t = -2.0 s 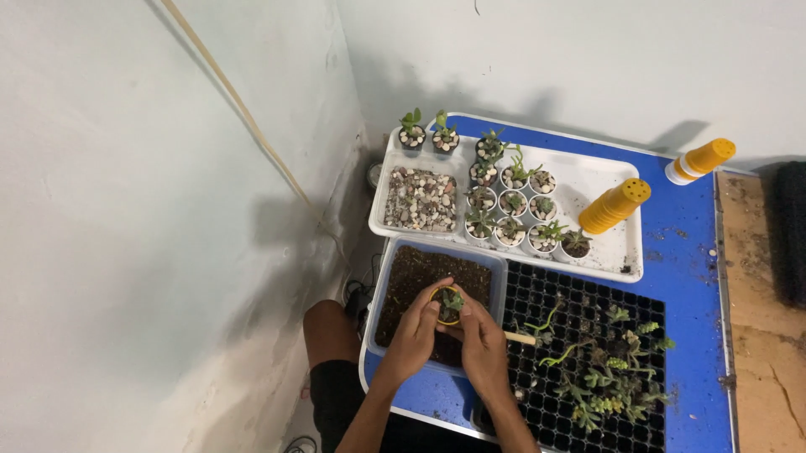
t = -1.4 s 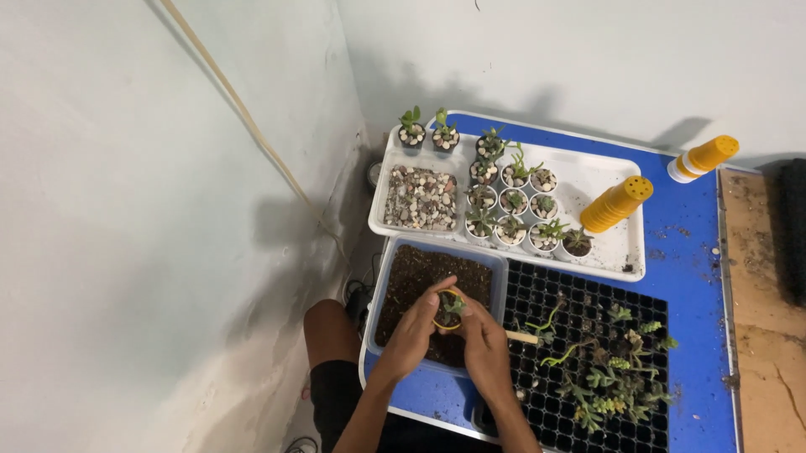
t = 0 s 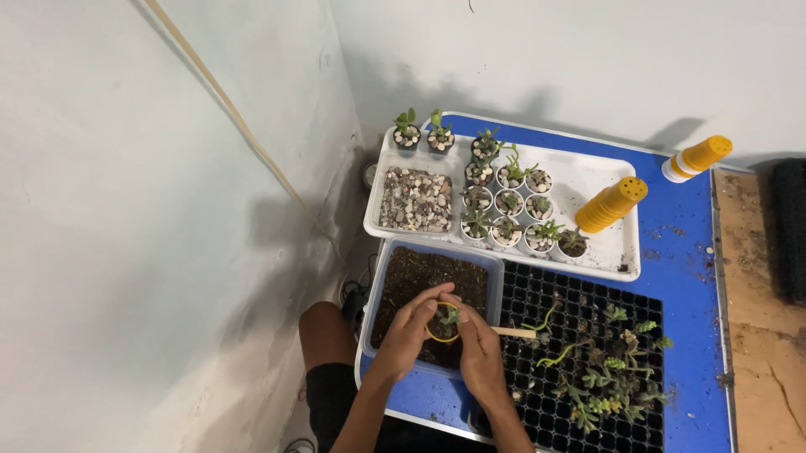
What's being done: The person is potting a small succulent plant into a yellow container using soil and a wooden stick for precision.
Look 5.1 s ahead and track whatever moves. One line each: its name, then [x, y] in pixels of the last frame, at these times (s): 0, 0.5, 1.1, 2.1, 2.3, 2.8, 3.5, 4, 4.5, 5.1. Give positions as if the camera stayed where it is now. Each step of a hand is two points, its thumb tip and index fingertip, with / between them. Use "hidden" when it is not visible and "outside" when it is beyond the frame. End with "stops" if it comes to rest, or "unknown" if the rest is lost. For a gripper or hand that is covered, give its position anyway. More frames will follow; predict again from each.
small yellow pot with succulent: [443, 322] [448, 319] [445, 319] [445, 315] [443, 315] [445, 311] [437, 315] [437, 313] [433, 312] [418, 303]
left hand: [433, 306]/[454, 287] [430, 316]/[446, 280] [432, 304]/[449, 283] [431, 321]/[449, 281] [431, 323]/[448, 280] [440, 338]/[450, 284] [427, 330]/[446, 285] [426, 328]/[447, 282] [422, 324]/[441, 283] [410, 317]/[418, 272]
right hand: [462, 319]/[443, 298] [465, 317]/[444, 296] [461, 319]/[443, 298] [454, 319]/[444, 297] [454, 319]/[445, 295] [460, 320]/[447, 306] [435, 337]/[439, 302] [429, 336]/[437, 302] [423, 335]/[431, 300] [424, 213]/[423, 216]

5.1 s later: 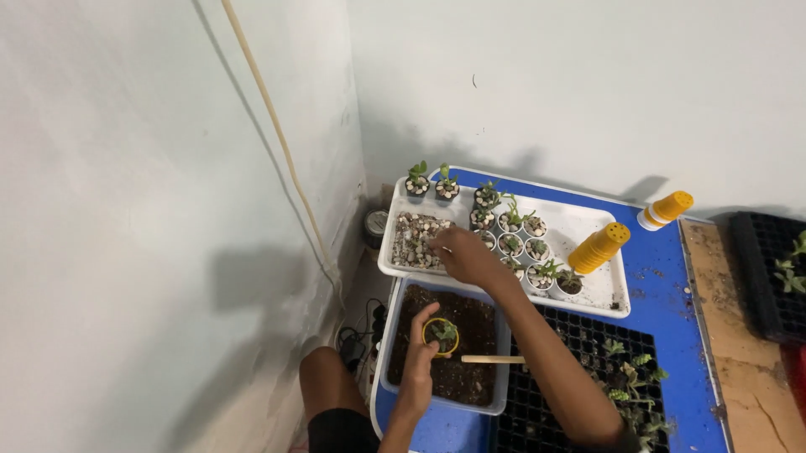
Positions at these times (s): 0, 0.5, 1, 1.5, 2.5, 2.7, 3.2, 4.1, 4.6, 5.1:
small yellow pot with succulent: [441, 336] [438, 338] [438, 336] [429, 327] [429, 323] [429, 323] [440, 331] stops
handful of small pebbles: hidden hidden [435, 234] [450, 253] [459, 337] [459, 332] [455, 339] [470, 348] [465, 342] [483, 346]
left hand: [434, 348]/[439, 307] [433, 339]/[433, 308] [432, 339]/[434, 311] [430, 333]/[425, 303] [438, 339]/[433, 304] [442, 342]/[434, 306] [447, 355]/[446, 312] [446, 350]/[440, 318] [441, 351]/[424, 316] [446, 348]/[430, 313]
right hand: [442, 253]/[440, 256] [428, 246]/[422, 238] [434, 234]/[428, 231] [457, 241]/[439, 235] [461, 335]/[451, 323] [463, 336]/[453, 321] [457, 344]/[451, 337] [462, 354]/[459, 340] [463, 341]/[457, 326] [467, 338]/[463, 333]

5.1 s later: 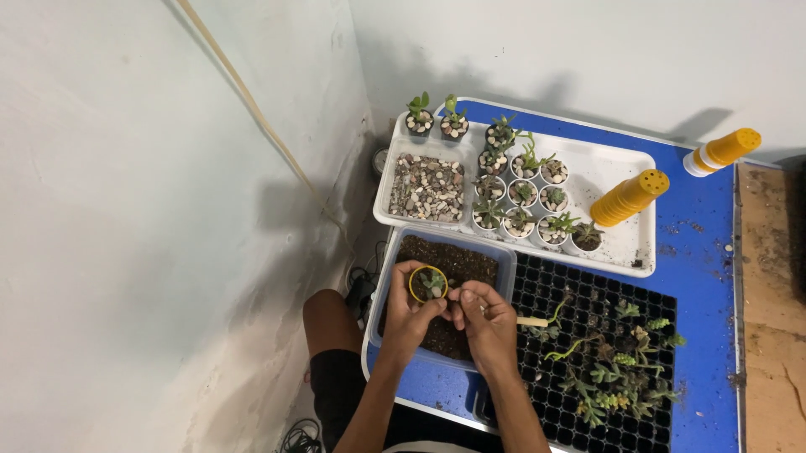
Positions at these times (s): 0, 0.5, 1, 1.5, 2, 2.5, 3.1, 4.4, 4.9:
small yellow pot with succulent: [428, 286] [430, 286] [435, 288] [432, 291] [430, 290] [434, 291] [442, 298] [428, 291] [443, 298]
handful of small pebbles: [480, 303] [467, 308] [459, 299] [476, 299] [474, 289] [466, 291] [478, 307] hidden hidden
left hand: [439, 304]/[424, 267] [440, 307]/[434, 269] [444, 308]/[446, 271] [444, 308]/[443, 269] [447, 305]/[443, 270] [450, 314]/[442, 269] [452, 322]/[443, 266] [447, 308]/[419, 276] [455, 319]/[444, 281]
right hand: [464, 294]/[459, 288] [470, 300]/[459, 282] [465, 296]/[461, 279] [474, 312]/[474, 291] [471, 292]/[468, 275] [463, 295]/[461, 287] [462, 304]/[461, 299] [454, 338]/[452, 333] [468, 305]/[466, 304]

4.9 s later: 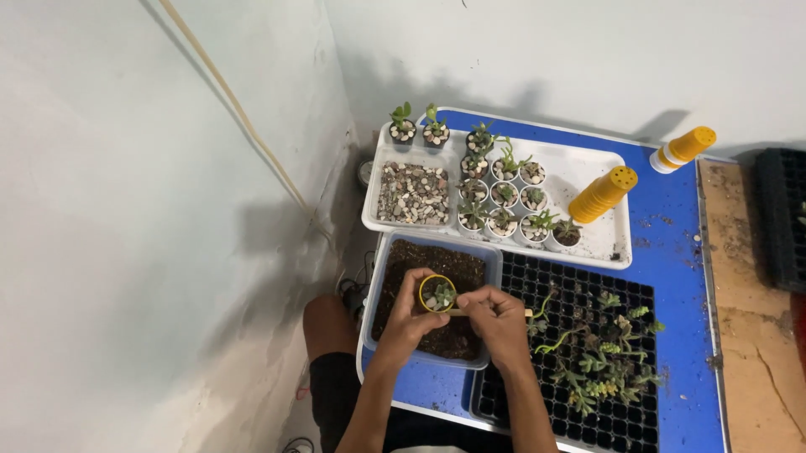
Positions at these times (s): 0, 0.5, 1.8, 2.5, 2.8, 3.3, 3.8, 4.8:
small yellow pot with succulent: [437, 294] [436, 293] [425, 289] [414, 289] [403, 284] [408, 286] [420, 298] [405, 291]
left hand: [450, 314]/[437, 278] [436, 320]/[436, 272] [446, 311]/[435, 278] [439, 299]/[423, 270] [430, 292]/[412, 267] [432, 299]/[412, 270] [440, 317]/[425, 283] [419, 294]/[410, 277]
right hand: [461, 301]/[459, 300] [464, 294]/[462, 294] [479, 313]/[463, 298] [481, 323]/[470, 320] [477, 329]/[481, 344] [457, 314]/[453, 315] [437, 296]/[434, 286] [461, 273]/[456, 265]

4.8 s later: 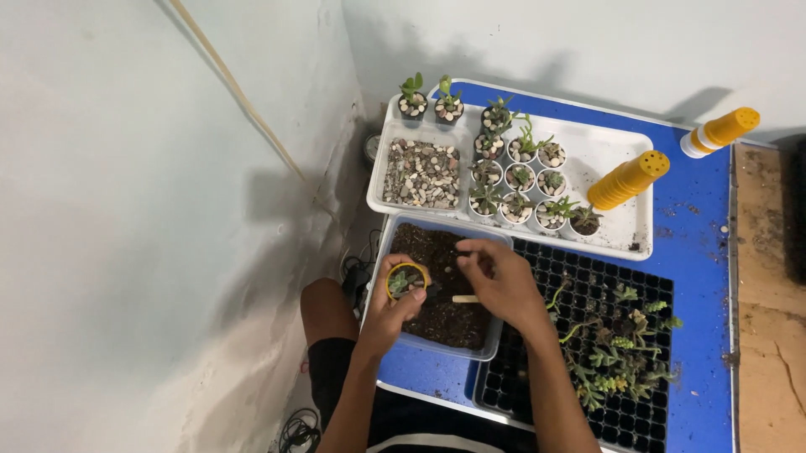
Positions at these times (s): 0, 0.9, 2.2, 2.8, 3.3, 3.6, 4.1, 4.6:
small yellow pot with succulent: [407, 282] [409, 280] [423, 278] [422, 278] [426, 278] [425, 277] [433, 281] [432, 286]
handful of small pebbles: hidden hidden hidden hidden [464, 260] [453, 261] [446, 271] [445, 276]
left hand: [421, 285]/[413, 266] [432, 297]/[413, 262] [443, 301]/[434, 259] [435, 292]/[434, 264] [449, 301]/[434, 264] [453, 292]/[436, 266] [455, 305]/[444, 274] [451, 310]/[444, 277]
right hand: [466, 264]/[462, 255] [444, 271]/[449, 270] [452, 264]/[453, 268] [467, 276]/[467, 271] [462, 260]/[454, 249] [455, 259]/[451, 247] [445, 269]/[449, 262] [449, 264]/[449, 261]

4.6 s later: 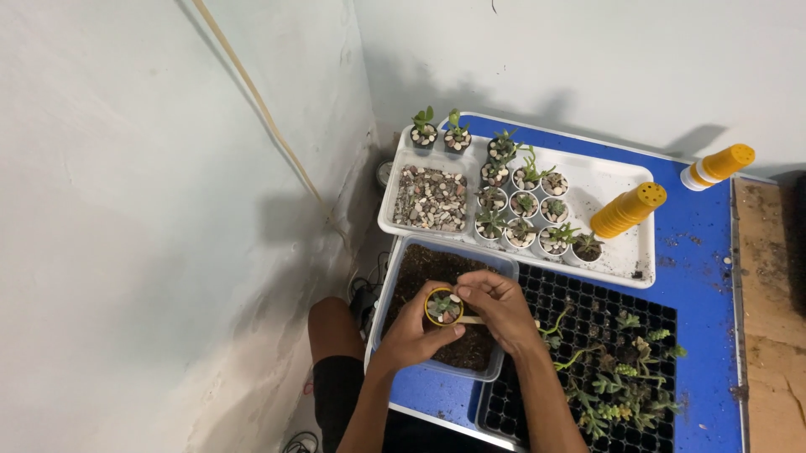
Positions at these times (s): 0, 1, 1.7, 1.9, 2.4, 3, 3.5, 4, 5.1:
handful of small pebbles: [456, 298] hidden [492, 281] [487, 291] [475, 317] hidden hidden hidden hidden
left hand: [462, 331]/[455, 299] [460, 338]/[445, 299] [441, 324]/[449, 285] [445, 326]/[451, 285] [452, 315]/[446, 279] [445, 326]/[450, 286] [456, 333]/[451, 286] [462, 333]/[450, 285] [455, 341]/[452, 295]
right hand: [460, 287]/[459, 284] [449, 303]/[452, 291] [491, 290]/[492, 262] [489, 293]/[484, 269] [475, 328]/[472, 293] [482, 311]/[481, 287] [468, 302]/[460, 275] [464, 312]/[449, 268] [462, 311]/[460, 294]

